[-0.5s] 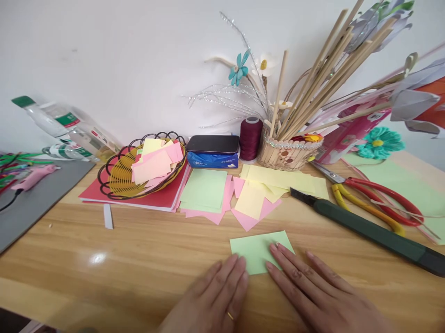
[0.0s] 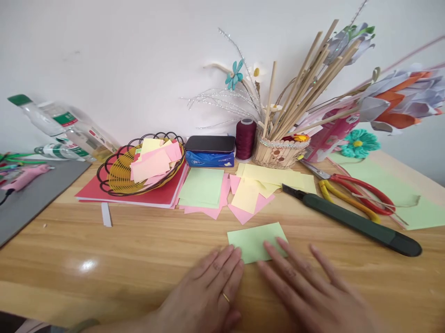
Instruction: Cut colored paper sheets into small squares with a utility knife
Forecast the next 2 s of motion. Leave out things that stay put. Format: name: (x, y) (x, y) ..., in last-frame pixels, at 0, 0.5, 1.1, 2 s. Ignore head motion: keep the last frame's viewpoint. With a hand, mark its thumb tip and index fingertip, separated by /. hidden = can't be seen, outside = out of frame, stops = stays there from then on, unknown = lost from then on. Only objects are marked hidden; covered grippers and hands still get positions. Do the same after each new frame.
light green paper sheet: (257, 242) (253, 244) (253, 244) (236, 261)
left hand: (243, 308)/(242, 263) (242, 293)/(243, 266) (237, 282)/(246, 265) (222, 258)/(226, 237)
right hand: (275, 327)/(260, 262) (289, 302)/(275, 260) (293, 288)/(274, 256) (324, 251)/(320, 212)

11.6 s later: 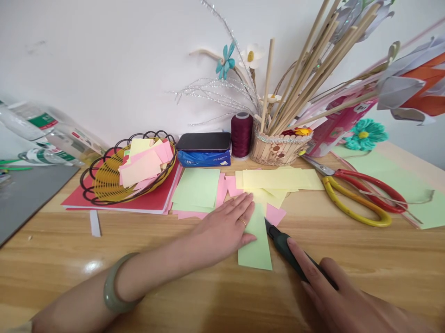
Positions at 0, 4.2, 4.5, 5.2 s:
light green paper sheet: (255, 240) (252, 179) stops
dark green utility knife: (299, 259) (382, 239) stops
light green paper sheet: hidden hidden (301, 260) (278, 253)
left hand: (256, 239)/(254, 205) (248, 207)/(257, 203) (299, 303)/(290, 261) (253, 259)/(255, 231)

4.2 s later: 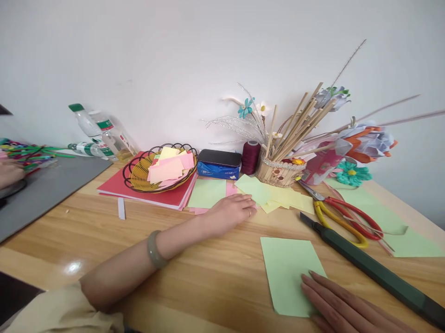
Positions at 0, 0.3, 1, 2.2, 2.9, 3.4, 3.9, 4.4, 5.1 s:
light green paper sheet: hidden (287, 260) (270, 255) (267, 258) (267, 257) (268, 259) (267, 235) stops
left hand: (249, 215)/(257, 214) (282, 292)/(279, 260) (248, 257)/(252, 235) (239, 252)/(244, 255) (236, 249)/(242, 252) (242, 257)/(239, 248) (247, 234)/(240, 229) (247, 231)/(240, 227) (250, 231)/(241, 229)

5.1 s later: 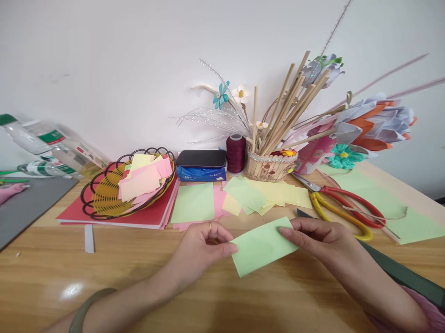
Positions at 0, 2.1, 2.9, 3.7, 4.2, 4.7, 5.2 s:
left hand: (243, 249)/(232, 246) (233, 253)/(237, 267) (235, 236)/(227, 236) (232, 239)/(231, 231) (230, 258)/(230, 269) (243, 271)/(261, 264) (247, 270)/(264, 260)
right hand: (278, 228)/(277, 241) (287, 257)/(275, 257) (284, 233)/(285, 242) (285, 237)/(291, 245) (305, 270)/(279, 263) (297, 265)/(277, 264) (300, 281)/(270, 262)

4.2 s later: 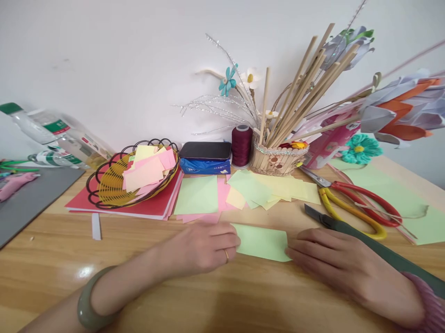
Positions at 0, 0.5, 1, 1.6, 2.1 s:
left hand: (233, 251)/(233, 262) (246, 264)/(265, 258) (250, 264)/(269, 255) (244, 264)/(268, 255) (216, 260)/(242, 252)
right hand: (312, 268)/(284, 259) (304, 262)/(282, 260) (306, 278)/(275, 257) (265, 317)/(265, 246) (275, 311)/(273, 246)

